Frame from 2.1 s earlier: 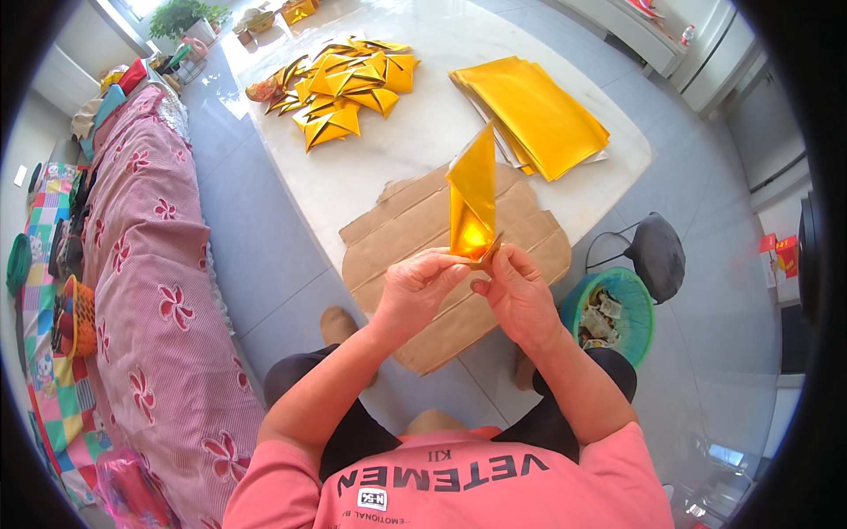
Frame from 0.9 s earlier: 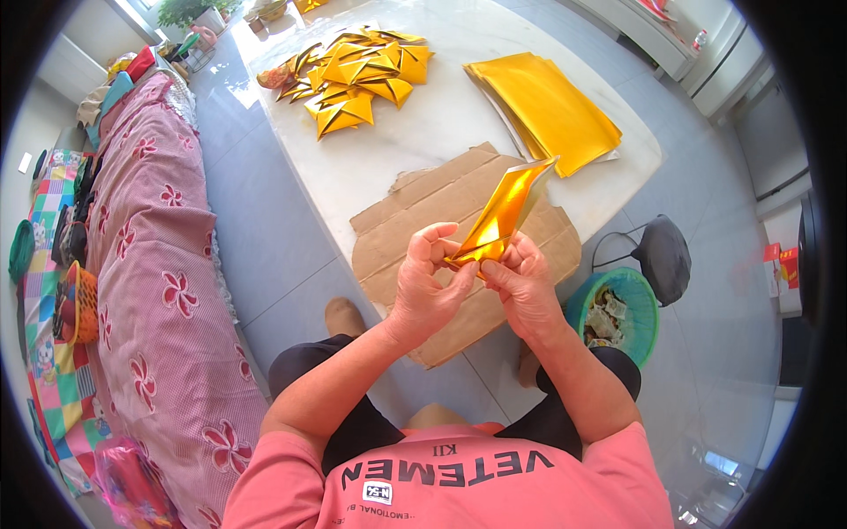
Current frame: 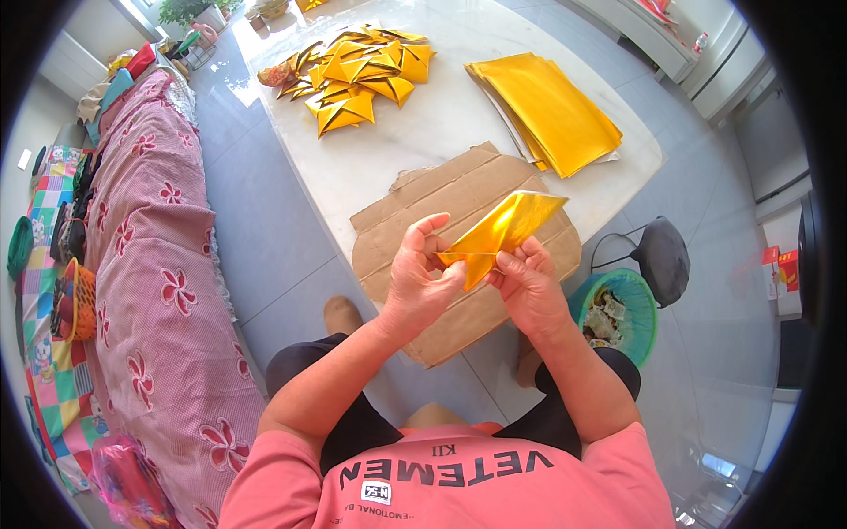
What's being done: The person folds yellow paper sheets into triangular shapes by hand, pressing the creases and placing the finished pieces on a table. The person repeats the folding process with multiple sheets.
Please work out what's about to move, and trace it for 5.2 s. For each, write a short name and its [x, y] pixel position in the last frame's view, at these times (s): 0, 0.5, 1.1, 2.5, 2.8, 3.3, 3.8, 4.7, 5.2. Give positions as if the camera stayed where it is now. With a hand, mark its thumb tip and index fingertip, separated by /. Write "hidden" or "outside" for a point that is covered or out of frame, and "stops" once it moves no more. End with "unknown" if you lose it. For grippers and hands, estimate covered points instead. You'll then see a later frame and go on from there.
partly folded gold paper: [498, 235] [500, 240] [507, 235] [509, 226] [515, 225] [524, 231] [521, 233] [520, 231] [505, 235]
left hand: [460, 264]/[444, 218] [464, 264]/[432, 202] [470, 260]/[462, 226] [465, 255]/[461, 252] [466, 259]/[461, 250] [467, 270]/[465, 263] [464, 267]/[462, 264] [454, 251]/[461, 265] [477, 266]/[482, 265]
right hand: [499, 253]/[496, 223] [484, 267]/[485, 240] [492, 260]/[497, 230] [498, 259]/[499, 232] [507, 257]/[507, 232] [510, 262]/[505, 244] [508, 261]/[504, 246] [508, 257]/[503, 244] [504, 254]/[494, 243]

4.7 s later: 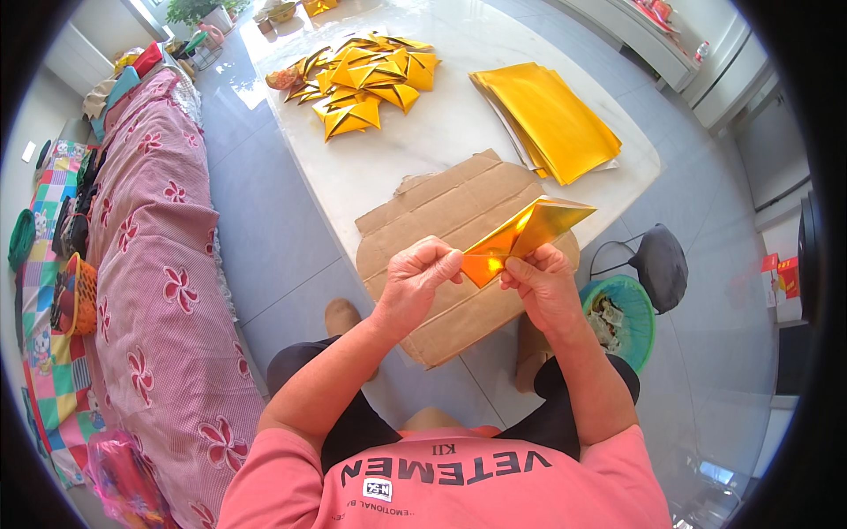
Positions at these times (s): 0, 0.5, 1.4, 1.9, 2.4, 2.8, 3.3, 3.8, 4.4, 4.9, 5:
partly folded gold paper: [520, 235] [506, 239] [512, 243] [473, 292] [471, 279] [473, 278] [466, 284] [464, 285] [460, 285] [469, 311] [470, 316]
left hand: [456, 254]/[463, 267] [478, 268]/[483, 268] [474, 268]/[476, 267] [472, 268]/[482, 271] [471, 270]/[479, 257] [472, 273]/[481, 260] [470, 264]/[473, 258] [469, 266]/[478, 258] [470, 265]/[473, 258] [485, 291]/[489, 285] [486, 296]/[490, 289]
right hand: [508, 260]/[503, 247] [504, 257]/[494, 247] [497, 258]/[493, 257] [493, 287]/[490, 273] [502, 262]/[495, 263] [488, 275]/[486, 275] [483, 278]/[483, 285] [481, 276]/[479, 281] [479, 278]/[481, 283] [495, 257]/[493, 278] [493, 259]/[501, 283]

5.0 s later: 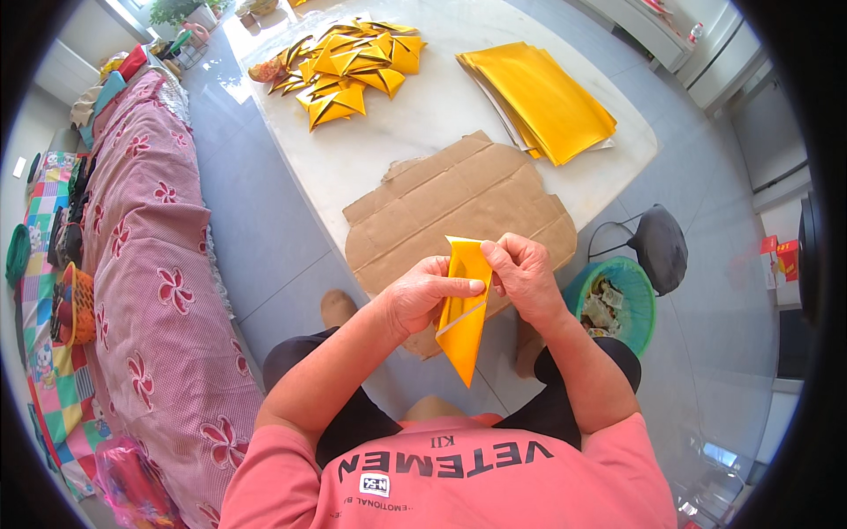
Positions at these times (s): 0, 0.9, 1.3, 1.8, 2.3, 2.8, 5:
partly folded gold paper: [464, 304] [461, 297] [460, 306] [459, 319] [460, 324] [463, 313] [486, 241]
left hand: [481, 283]/[485, 276] [479, 278]/[482, 267] [483, 298]/[488, 286] [481, 314]/[483, 306] [482, 320]/[487, 310] [484, 310]/[487, 298] [474, 267]/[469, 270]
right hand: [486, 244]/[495, 269] [477, 255]/[481, 272] [483, 250]/[480, 264] [475, 259]/[474, 272] [473, 261]/[475, 273] [476, 243]/[478, 267] [505, 231]/[502, 239]

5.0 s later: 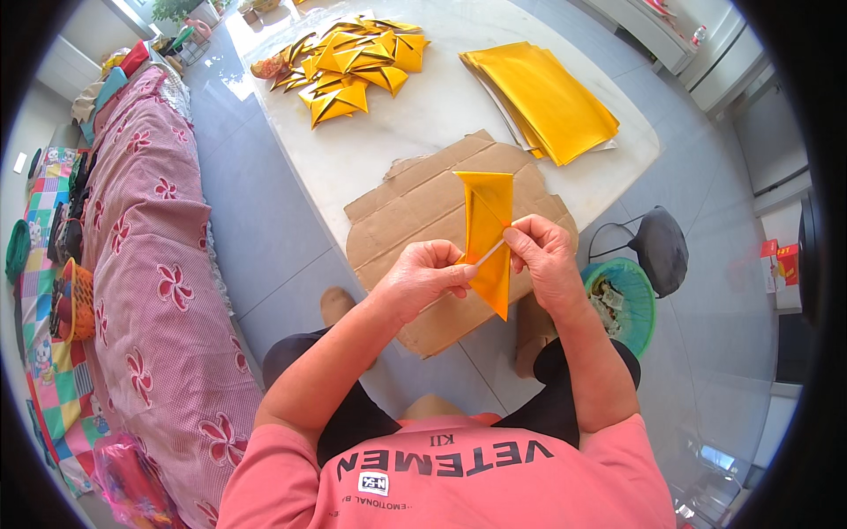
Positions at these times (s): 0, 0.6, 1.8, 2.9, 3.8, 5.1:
partly folded gold paper: [487, 241] [482, 246] [461, 267] [455, 264] [481, 251] [493, 245]
left hand: [475, 266]/[470, 269] [476, 259]/[474, 264] [472, 255]/[475, 249] [467, 248]/[468, 246] [475, 259]/[472, 262] [474, 281]/[483, 269]
right hand: [507, 230]/[504, 239] [502, 237]/[499, 244] [478, 260]/[475, 270] [478, 259]/[478, 261] [499, 242]/[496, 248] [508, 237]/[509, 239]

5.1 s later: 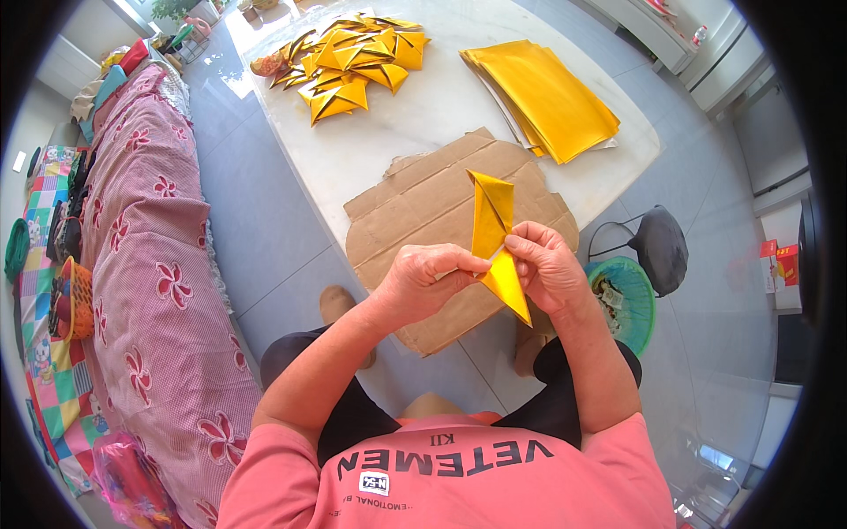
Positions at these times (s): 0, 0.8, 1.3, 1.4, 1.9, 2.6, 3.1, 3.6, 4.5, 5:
partly folded gold paper: [494, 243] [481, 214] [486, 201] [488, 201] [491, 204] [484, 201] [489, 205] [488, 210] [486, 217] [455, 214]
left hand: [475, 279]/[483, 267] [463, 258]/[473, 245] [468, 254]/[476, 248] [471, 257]/[477, 250] [477, 261]/[478, 252] [468, 248]/[461, 245] [470, 253]/[455, 239] [468, 254]/[448, 223] [472, 258]/[461, 234] [461, 240]/[462, 239]
right hand: [509, 235]/[509, 237] [507, 259]/[500, 239] [513, 242]/[501, 247] [518, 237]/[503, 243] [514, 233]/[506, 237] [496, 246]/[496, 248] [491, 247]/[496, 252] [490, 250]/[496, 253] [484, 253]/[480, 245] [477, 256]/[475, 251]

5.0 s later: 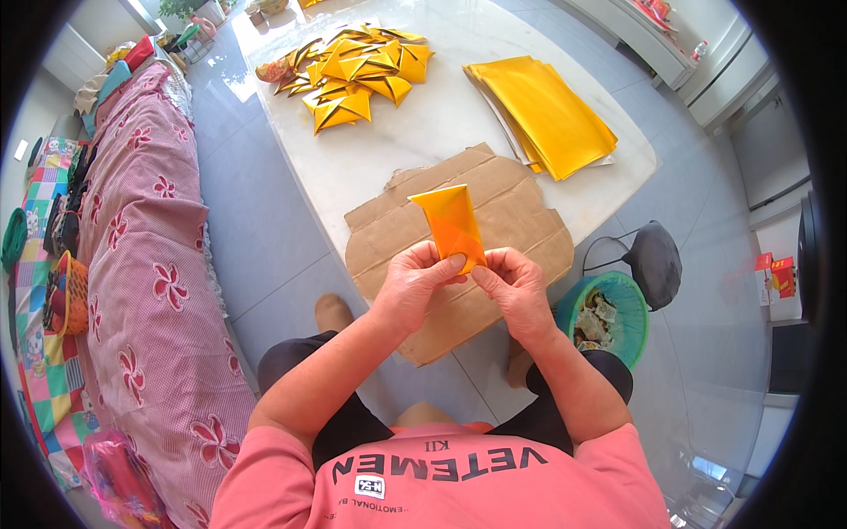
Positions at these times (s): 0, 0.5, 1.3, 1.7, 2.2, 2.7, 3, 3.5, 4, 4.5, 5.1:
partly folded gold paper: [454, 227] [462, 228] [471, 222] [465, 209] [455, 203] [448, 191] [448, 191] [454, 190] [440, 173] [451, 167] [459, 170]
left hand: [460, 252]/[460, 252] [467, 259]/[465, 261] [473, 258]/[476, 252] [463, 243]/[462, 242] [447, 235]/[448, 235] [444, 222]/[444, 226] [439, 224]/[442, 222] [440, 225]/[437, 222] [436, 208]/[431, 206] [444, 203]/[442, 197] [451, 207]/[447, 199]
right hand: [475, 269]/[473, 264] [476, 268]/[476, 274] [492, 265]/[499, 261] [472, 247]/[476, 243] [462, 251]/[468, 249] [461, 234]/[467, 231] [445, 230]/[446, 230] [457, 227]/[459, 227] [458, 222]/[461, 218] [466, 215]/[469, 213] [462, 220]/[467, 213]

